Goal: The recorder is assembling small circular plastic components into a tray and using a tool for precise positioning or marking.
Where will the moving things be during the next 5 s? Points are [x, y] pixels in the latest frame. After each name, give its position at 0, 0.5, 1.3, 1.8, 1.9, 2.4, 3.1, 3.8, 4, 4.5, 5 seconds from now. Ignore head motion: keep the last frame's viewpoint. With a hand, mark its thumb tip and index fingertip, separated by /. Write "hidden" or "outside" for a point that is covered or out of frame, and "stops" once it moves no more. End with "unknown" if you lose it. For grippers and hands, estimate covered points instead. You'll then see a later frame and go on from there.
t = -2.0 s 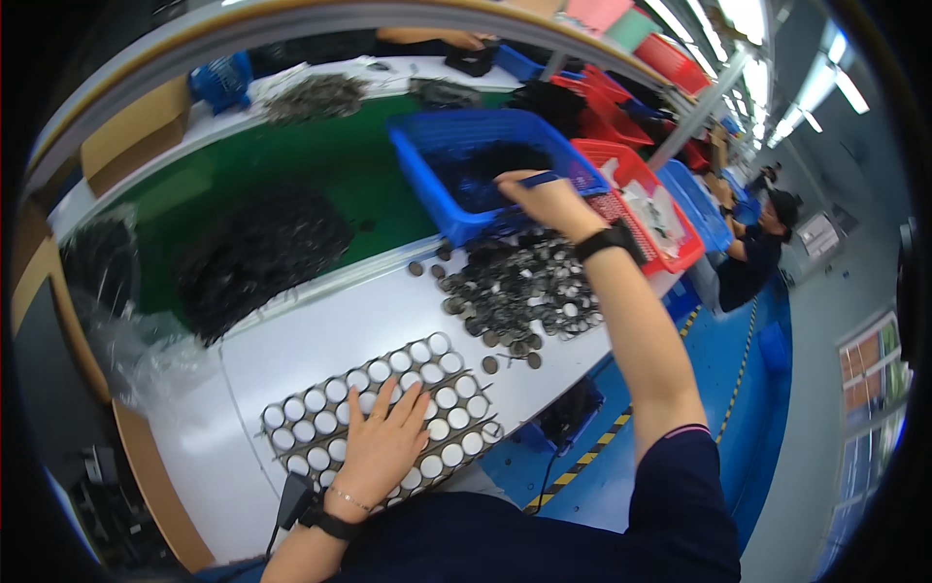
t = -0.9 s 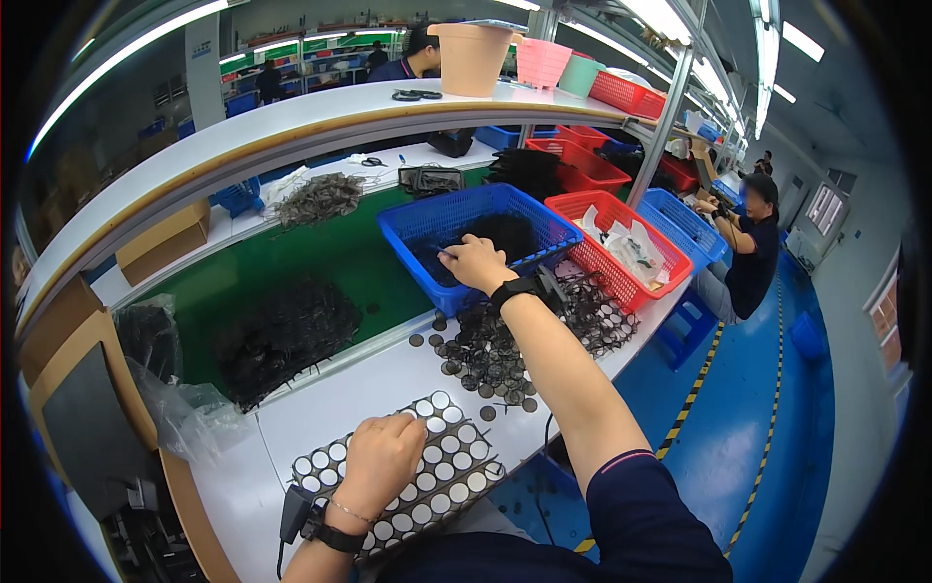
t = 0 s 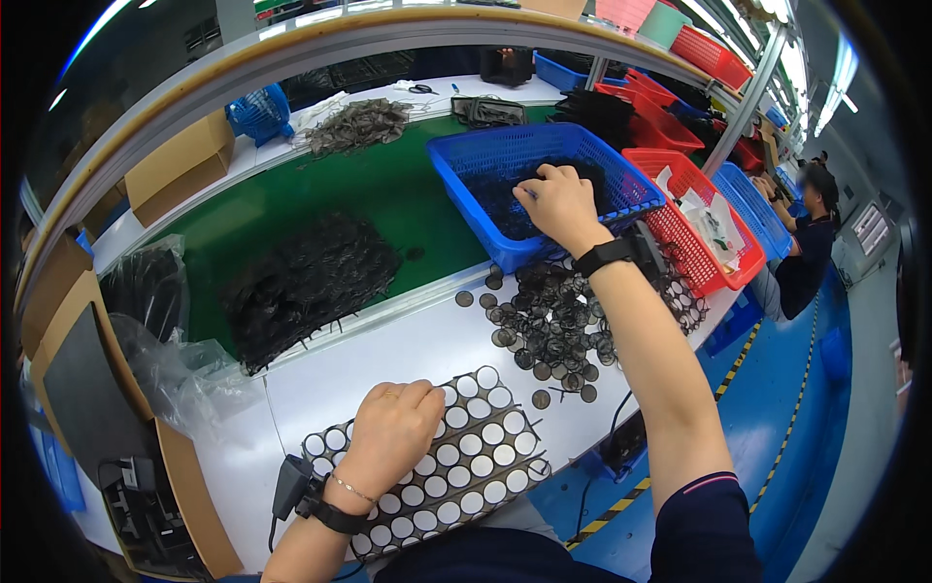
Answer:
blue pen-shaped hand tool: [530, 194] [492, 240] [407, 316] [405, 331] [403, 335] [376, 386] [366, 372] [369, 368] [382, 358] [383, 388] hidden
left hand: [434, 410]/[437, 400] [517, 384]/[517, 368] [517, 368]/[530, 354] [514, 375]/[522, 363] [512, 388]/[522, 376] [478, 430]/[501, 412] [471, 444]/[468, 438] [490, 413]/[469, 382] [499, 415]/[476, 385] [491, 439]/[473, 412] [509, 400]/[477, 380]
right hand: [511, 190]/[517, 186] [487, 224]/[503, 234] [439, 308]/[443, 300] [440, 323]/[440, 310] [437, 324]/[438, 311] [406, 352]/[409, 345] [398, 341]/[400, 338] [415, 340]/[420, 335] [418, 334]/[423, 328] [422, 354]/[427, 350] [433, 349]/[438, 343]

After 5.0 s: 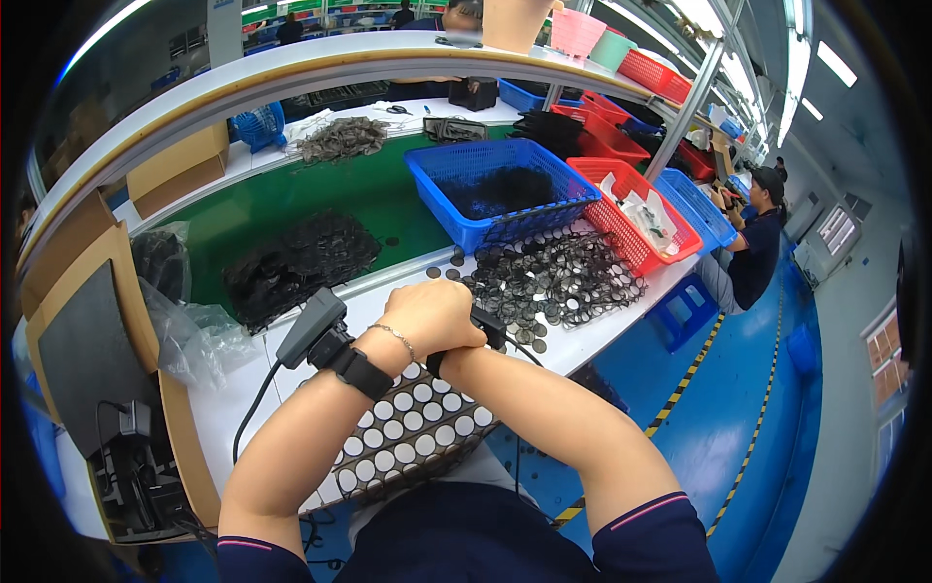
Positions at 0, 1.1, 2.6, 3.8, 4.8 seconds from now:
blue pen-shaped hand tool: hidden [362, 305] [425, 322] [404, 304] [533, 414]
left hand: [471, 339]/[446, 328] [420, 345]/[435, 352] [442, 421]/[458, 386] [463, 416]/[443, 392] [409, 460]/[410, 430]
right hand: [409, 313]/[413, 308] [389, 277]/[393, 275] [337, 329]/[333, 330] [366, 293]/[377, 299] [492, 407]/[483, 397]

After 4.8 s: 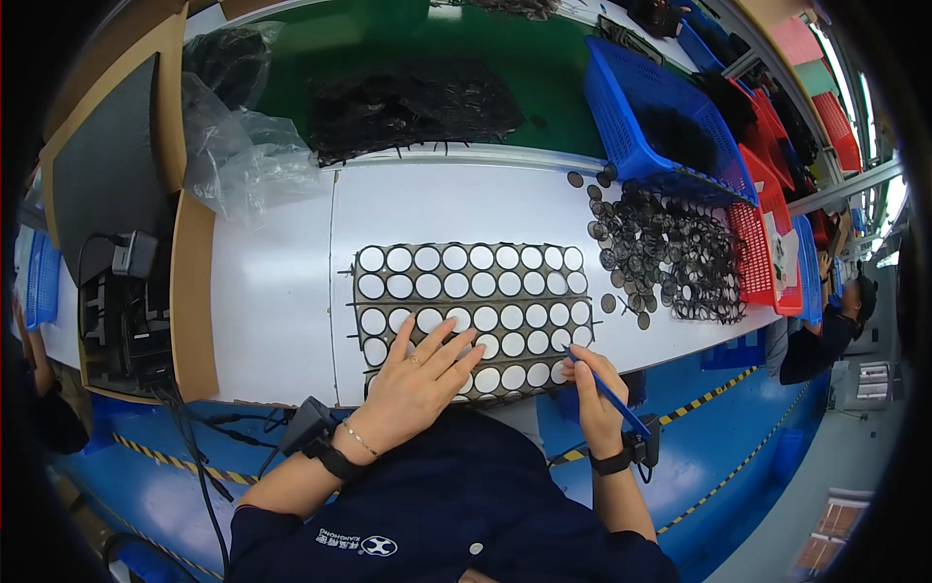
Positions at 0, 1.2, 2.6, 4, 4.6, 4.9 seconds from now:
blue pen-shaped hand tool: [610, 395] [577, 394] [603, 392] [598, 370] [600, 363] [608, 308]
bunch of thin black plastic rings: hidden hidden hidden [556, 323] [584, 303] [566, 264]
right hand: [575, 365]/[570, 348] [541, 372]/[542, 360] [568, 369]/[566, 352] [562, 345]/[560, 327] [587, 320]/[591, 297] [573, 284]/[566, 270]

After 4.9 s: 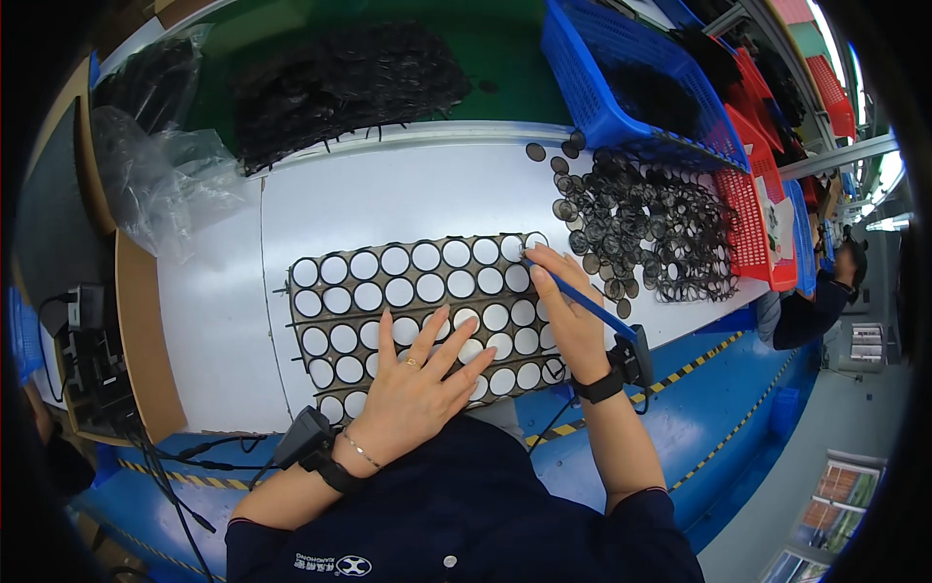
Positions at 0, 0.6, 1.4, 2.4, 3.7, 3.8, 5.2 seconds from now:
blue pen-shaped hand tool: [581, 299] [548, 297] [558, 331] [609, 315] [558, 399] [539, 409] [534, 375]
bunch of thin black plastic rings: [529, 251] [491, 259] [496, 282] [572, 233] [500, 343] [479, 354] [473, 329]
left hand: [467, 387]/[490, 354] [471, 388]/[492, 354] [470, 390]/[492, 353] [471, 387]/[491, 352] [450, 393]/[462, 353] [439, 403]/[454, 367] [447, 390]/[457, 351]
right hand: [538, 274]/[529, 257] [495, 279]/[489, 263] [510, 304]/[504, 281] [574, 271]/[575, 245] [515, 362]/[509, 340] [488, 380]/[482, 362] [481, 353]/[476, 332]

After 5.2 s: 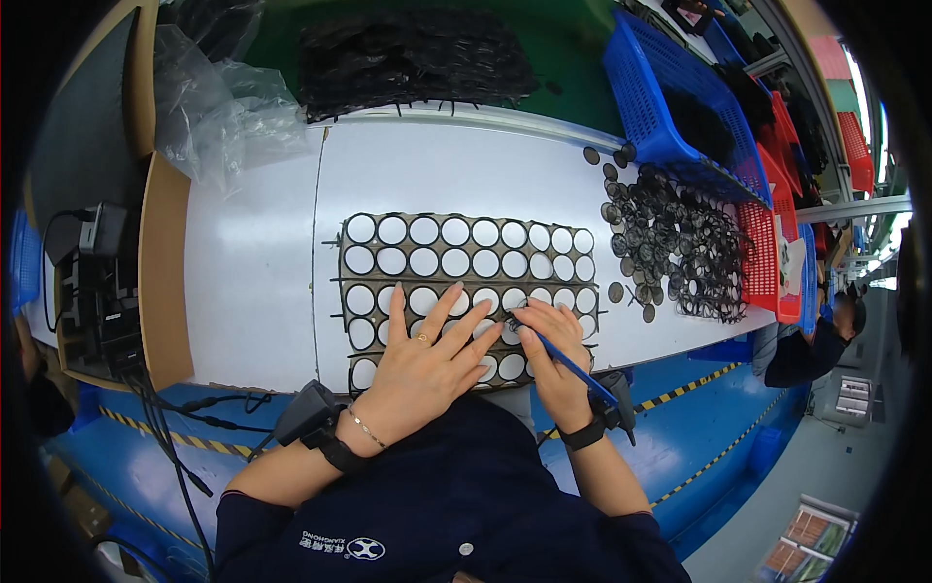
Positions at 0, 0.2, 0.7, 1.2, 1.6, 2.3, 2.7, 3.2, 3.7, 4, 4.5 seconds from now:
blue pen-shaped hand tool: [566, 361] [565, 362] [598, 321] [572, 321] [530, 348] [572, 315] [568, 324] [583, 284] [574, 289] [572, 289] [605, 270]
bunch of thin black plastic rings: [514, 310] [514, 311] [582, 252] [516, 266] [514, 263] [513, 267] [512, 268] [522, 239] [512, 245] [512, 244] [553, 210]
left hand: [476, 369]/[494, 330] [476, 369]/[493, 330] [478, 368]/[492, 330] [472, 344]/[483, 293] [473, 344]/[484, 292] [459, 334]/[468, 284] stops
right hand: [519, 335]/[516, 314] [516, 334]/[512, 312] [569, 283]/[570, 258] [519, 292]/[513, 275] [508, 296]/[503, 270] [521, 289]/[516, 273] [513, 295]/[512, 274] [539, 256]/[533, 238] [521, 262]/[514, 248] [519, 263]/[514, 248] [558, 234]/[557, 214]

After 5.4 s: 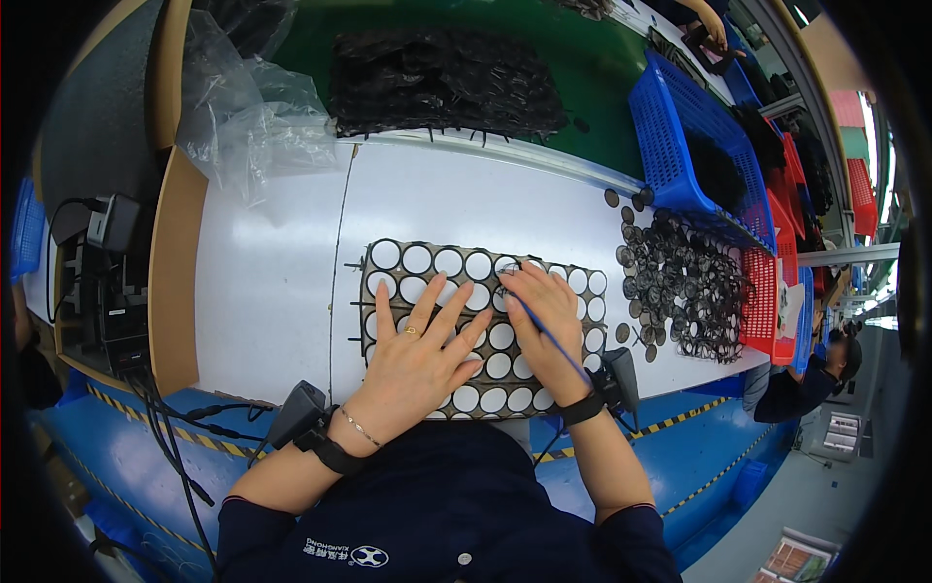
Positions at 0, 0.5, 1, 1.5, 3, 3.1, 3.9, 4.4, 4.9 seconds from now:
blue pen-shaped hand tool: [549, 334] [574, 348] [562, 352] [609, 326] [551, 420] [551, 420] [579, 403] [530, 417] [538, 395]
bunch of thin black plastic rings: [508, 275] [511, 295] [504, 304] [585, 255] [497, 365] [497, 365] [534, 336] [470, 368] [514, 321]
right hand: [505, 302]/[503, 279] [530, 316]/[524, 296] [510, 326]/[506, 308] [576, 287]/[579, 262] [504, 392]/[500, 375] [504, 392]/[500, 375] [539, 365]/[537, 343] [475, 391]/[471, 373] [509, 351]/[512, 324]

